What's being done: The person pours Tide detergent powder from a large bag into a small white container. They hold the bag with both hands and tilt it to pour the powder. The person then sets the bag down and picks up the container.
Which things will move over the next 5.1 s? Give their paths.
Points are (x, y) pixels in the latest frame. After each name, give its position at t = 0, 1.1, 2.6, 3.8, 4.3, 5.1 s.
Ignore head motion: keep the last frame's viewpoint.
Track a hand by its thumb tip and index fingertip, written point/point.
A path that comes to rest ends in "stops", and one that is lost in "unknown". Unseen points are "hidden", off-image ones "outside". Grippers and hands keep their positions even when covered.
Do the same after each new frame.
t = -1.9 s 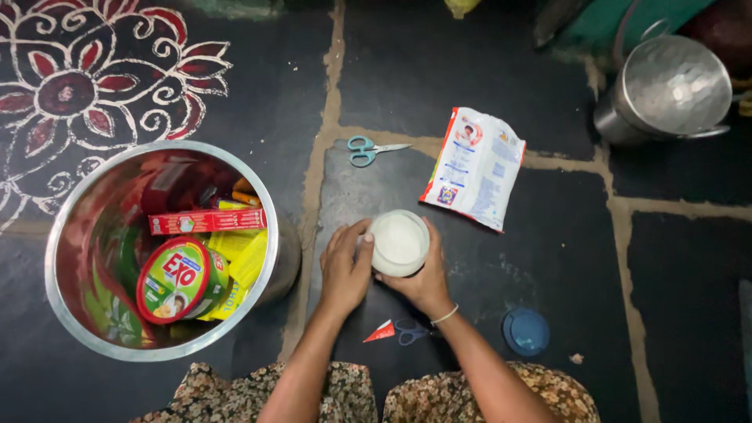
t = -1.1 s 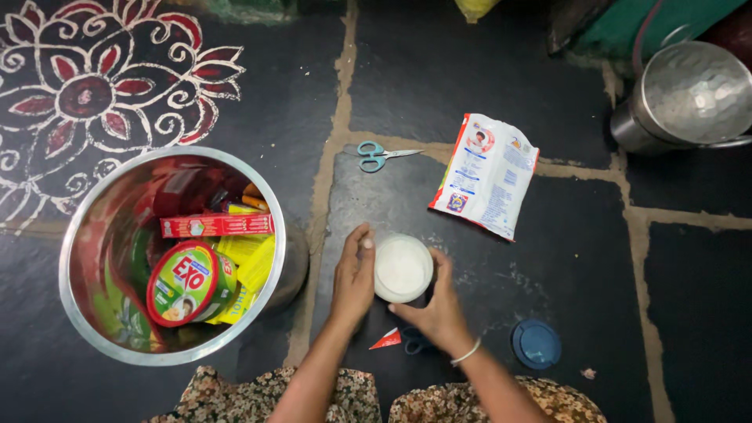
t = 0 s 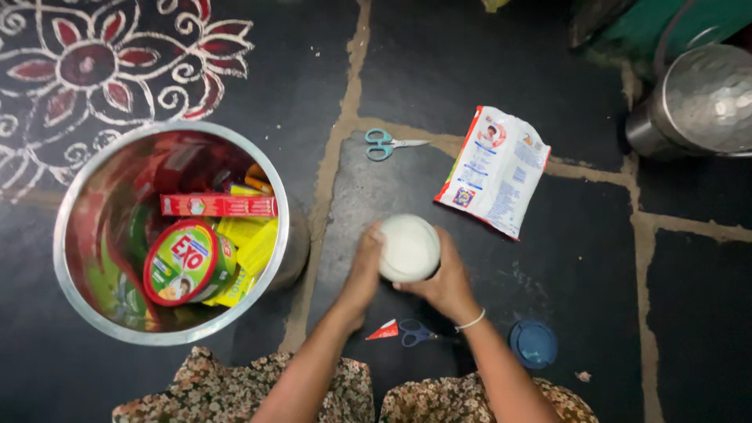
small white jar of powder: (407, 248) (401, 251) (411, 246) (412, 247) (393, 241) (411, 250)
left hand: (373, 234)/(379, 219) (365, 235)/(381, 225) (370, 235)/(380, 230) (390, 240)/(381, 231) (368, 239)/(360, 220) (375, 262)/(365, 233)
right hand: (396, 285)/(429, 226) (388, 289)/(420, 227) (400, 259)/(430, 243) (435, 244)/(431, 245) (407, 288)/(441, 209) (464, 244)/(469, 223)

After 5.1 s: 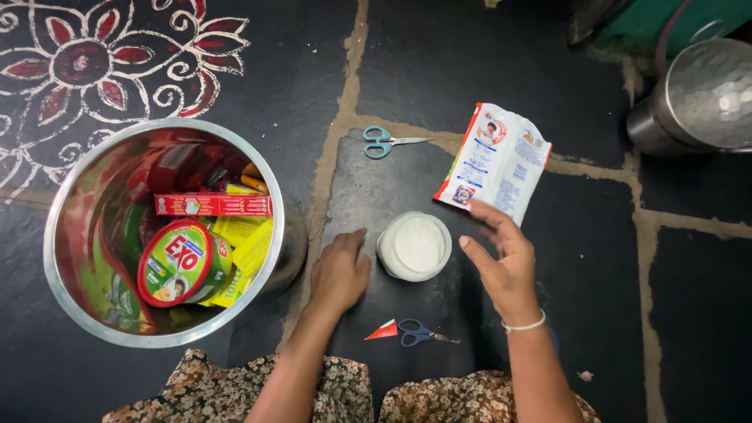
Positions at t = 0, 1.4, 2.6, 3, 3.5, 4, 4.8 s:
white and orange Tide detergent bag: (495, 166) (495, 166) (501, 162) (497, 182) (558, 194) (539, 166) (400, 118)
left hand: (372, 258)/(362, 228) (378, 327)/(355, 236) (377, 323)/(355, 237) (378, 326)/(353, 237) (381, 312)/(354, 237) (391, 245)/(388, 230) (349, 186)/(361, 165)
right hand: (462, 239)/(467, 218) (593, 206)/(595, 199) (536, 163)/(537, 157) (524, 190)/(534, 177) (577, 201)/(587, 184) (562, 187)/(577, 165) (454, 246)/(460, 226)

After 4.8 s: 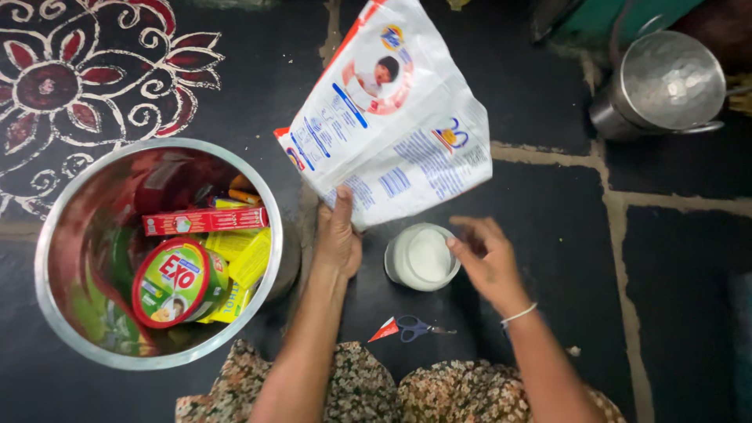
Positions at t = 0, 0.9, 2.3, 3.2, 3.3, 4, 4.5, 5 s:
white and orange Tide detergent bag: (388, 121) (425, 173) (436, 195) (431, 186) (436, 179) (449, 193) (441, 193) (444, 198)
left hand: (343, 189)/(353, 169) (376, 212)/(367, 182) (395, 240)/(378, 198) (411, 253)/(399, 204) (421, 248)/(398, 197) (408, 242)/(393, 201) (402, 239)/(388, 202) (401, 240)/(385, 204)
right hand: (448, 240)/(452, 222) (503, 226)/(495, 204) (460, 242)/(461, 230) (459, 232)/(462, 220) (458, 230)/(462, 218) (463, 241)/(466, 229) (463, 239)/(465, 227) (459, 241)/(460, 228)

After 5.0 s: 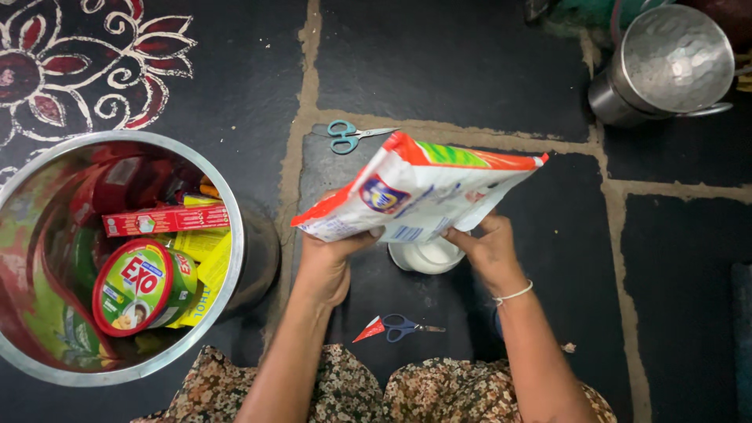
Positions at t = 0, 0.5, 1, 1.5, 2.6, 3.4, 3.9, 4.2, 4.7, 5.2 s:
white and orange Tide detergent bag: (423, 190) (414, 184) (413, 178) (410, 177) (407, 179) (410, 176) (407, 177) (405, 176) (408, 180) (411, 182)
left hand: (378, 238)/(360, 198) (372, 231)/(361, 194) (366, 226)/(354, 184) (391, 231)/(373, 189) (386, 226)/(367, 188) (390, 227)/(368, 189) (388, 226)/(367, 188) (385, 225)/(363, 187) (387, 225)/(368, 187) (391, 228)/(370, 190)

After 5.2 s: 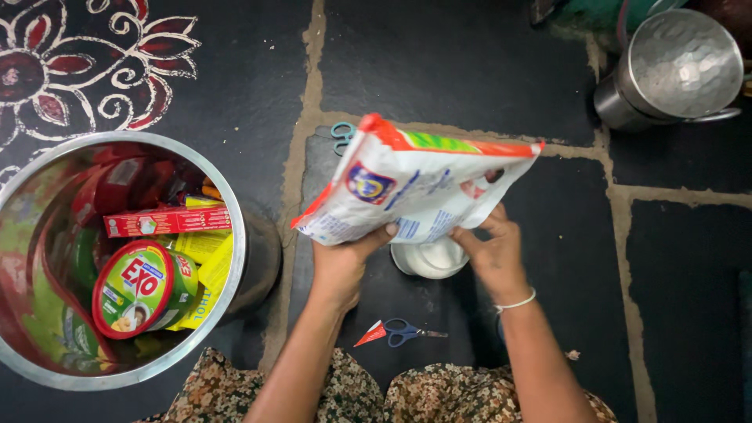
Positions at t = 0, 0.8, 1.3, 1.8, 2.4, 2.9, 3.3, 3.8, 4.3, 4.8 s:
right hand: (447, 231)/(450, 214) (470, 213)/(471, 195) stops

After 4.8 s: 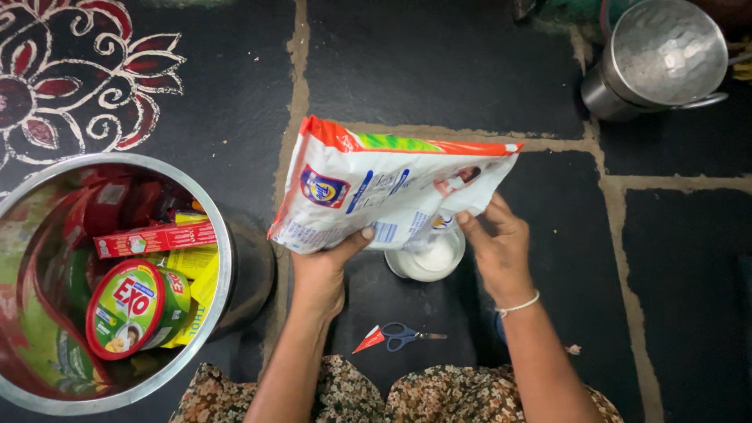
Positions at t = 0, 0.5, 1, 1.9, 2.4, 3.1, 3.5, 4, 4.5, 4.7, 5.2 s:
white and orange Tide detergent bag: (392, 188) (391, 188) (390, 187) (389, 184) (391, 186) (389, 183) (392, 186) (389, 184) (393, 187) (394, 187) (360, 176)
left hand: (373, 236)/(352, 202) (373, 235)/(351, 200) (371, 237)/(348, 201) (370, 236)/(348, 198) (371, 235)/(350, 199) (369, 236)/(349, 199) (372, 237)/(350, 201) (370, 235)/(348, 199) (374, 236)/(352, 199) (373, 238)/(349, 201) (354, 230)/(329, 190)
right hand: (456, 215)/(454, 197) (453, 217)/(452, 198) (455, 216)/(454, 198) (455, 216)/(454, 198) (450, 217)/(451, 198) (456, 215)/(453, 199) (457, 212)/(454, 197) (455, 215)/(453, 199) (455, 215)/(453, 200) (461, 213)/(457, 199) (483, 206)/(467, 209)

